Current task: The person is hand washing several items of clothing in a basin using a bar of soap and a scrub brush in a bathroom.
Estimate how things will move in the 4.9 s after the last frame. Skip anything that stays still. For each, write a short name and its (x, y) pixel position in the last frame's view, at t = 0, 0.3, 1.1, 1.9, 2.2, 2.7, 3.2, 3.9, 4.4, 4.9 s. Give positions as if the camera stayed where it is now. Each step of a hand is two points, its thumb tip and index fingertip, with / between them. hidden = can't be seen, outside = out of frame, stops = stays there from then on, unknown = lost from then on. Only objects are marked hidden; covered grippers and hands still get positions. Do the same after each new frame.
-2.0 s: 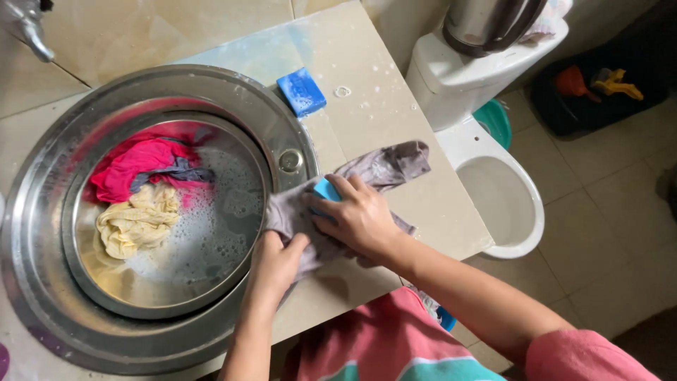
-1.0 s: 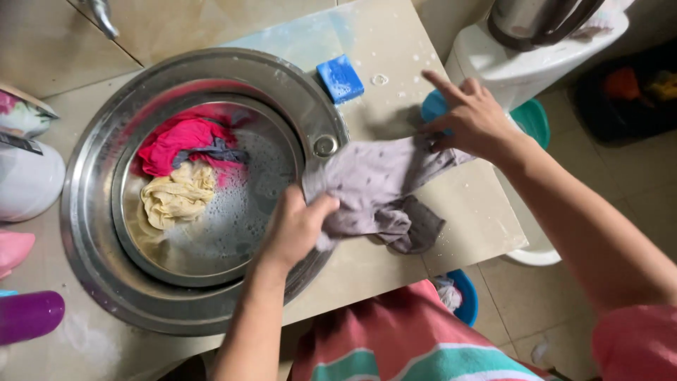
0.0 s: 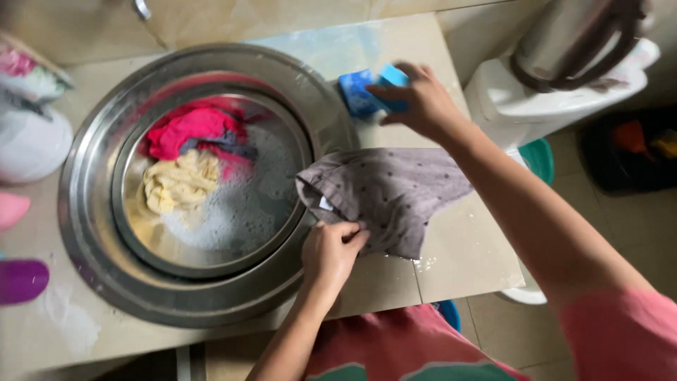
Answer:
grey polka-dot garment: (386, 196) (382, 191) (396, 175) (409, 184) (406, 196) (414, 187) (410, 194) (427, 197) (365, 110) (398, 219)
light blue scrub brush: (392, 87) (357, 83) (365, 226) (358, 194) (496, 147) (380, 206) (391, 209) (436, 163) (495, 127) (532, 151)
left hand: (369, 233)/(359, 230) (374, 244)/(365, 248) (363, 254)/(357, 254) (365, 262)/(357, 262) (372, 243)/(364, 247) (358, 228)/(342, 196) (351, 223)/(333, 218) (444, 180)/(454, 135) (394, 61)/(418, 24) (358, 242)/(357, 235)
right hand: (387, 124)/(372, 86) (365, 113)/(342, 82) (391, 230)/(389, 193) (373, 203)/(363, 179) (482, 149)/(489, 129) (388, 223)/(383, 200) (423, 226)/(417, 205) (429, 209)/(419, 176) (459, 157)/(471, 143) (504, 188)/(502, 166)

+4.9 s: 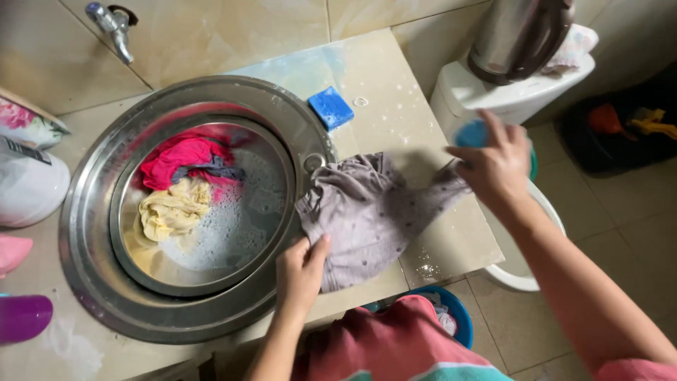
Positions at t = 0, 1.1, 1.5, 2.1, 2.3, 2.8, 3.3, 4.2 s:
grey polka-dot garment: (365, 217) (359, 196) (369, 181) (369, 204) (375, 179) (379, 185) (370, 179) (355, 204)
light blue scrub brush: (473, 138) (314, 82) (347, 210) (410, 119) (338, 199) (342, 223) (444, 116) (378, 139)
left hand: (329, 244)/(329, 239) (326, 249)/(308, 232) (311, 252)/(307, 256) (315, 254)/(308, 270) (319, 258)/(310, 267) (314, 260)/(307, 270) (339, 179)/(361, 175) (310, 238)/(298, 250)
right hand: (457, 175)/(450, 155) (329, 114)/(303, 93) (376, 211)/(362, 193) (393, 158)/(386, 142) (357, 214)/(344, 205) (366, 222)/(358, 205) (441, 117)/(442, 102) (386, 169)/(377, 150)

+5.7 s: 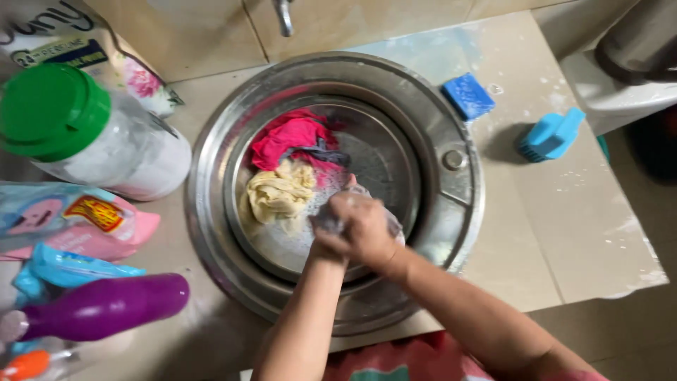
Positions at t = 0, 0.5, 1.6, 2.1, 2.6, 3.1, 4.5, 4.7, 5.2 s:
grey polka-dot garment: (354, 212) (348, 182) (333, 155) (345, 186) (364, 183) (334, 156) (436, 135) (496, 110) (548, 181)
left hand: (351, 194)/(362, 193) (338, 214)/(343, 203) (356, 147)/(358, 133) (384, 163)/(380, 165) (304, 171)/(317, 168) (357, 167)/(360, 151) (410, 186)/(386, 130) (383, 182)/(377, 164) (505, 237)/(516, 231)
right hand: (325, 223)/(333, 207) (359, 191)/(359, 168) (338, 163)/(319, 147) (348, 225)/(348, 217) (434, 163)/(432, 156) (312, 172)/(321, 158) (456, 123)/(429, 113) (616, 66)/(554, 52) (640, 129)/(661, 113)

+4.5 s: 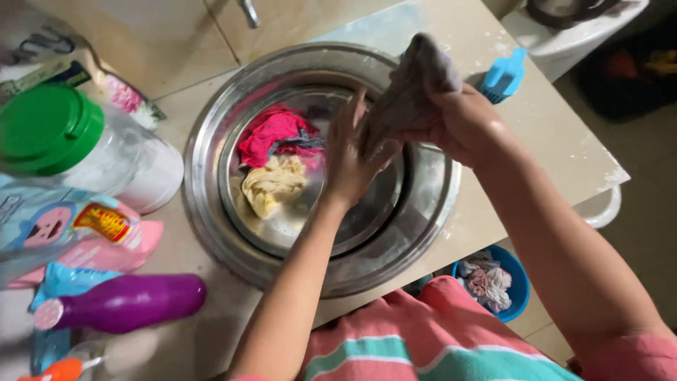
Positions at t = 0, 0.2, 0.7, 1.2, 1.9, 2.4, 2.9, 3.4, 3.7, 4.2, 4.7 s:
grey polka-dot garment: (413, 90) (460, 62) (518, 129) (542, 128) (547, 119) (532, 141) (550, 139) (626, 116) (611, 109) (562, 118) (586, 97)
light blue scrub brush: (504, 77) (504, 77) (504, 77) (492, 26) (517, 170) (516, 122) (595, 89) outside (537, 14) (496, 56) (510, 143)
left hand: (398, 143)/(368, 93) (371, 155)/(362, 140) (490, 183)/(499, 175) (511, 193)/(516, 179) (527, 202)/(519, 199) (524, 210)/(512, 217) (533, 212)/(516, 208) (614, 116)/(604, 120) (531, 154)/(530, 126) (522, 159)/(525, 155) (523, 171)/(525, 171)
right hand: (428, 75)/(403, 75) outside (584, 70)/(599, 54) (492, 59)/(478, 28) (526, 198)/(512, 175) (537, 141)/(525, 130) (588, 119)/(581, 101) outside (537, 57)/(523, 26) (492, 90)/(488, 64) (569, 65)/(562, 47)

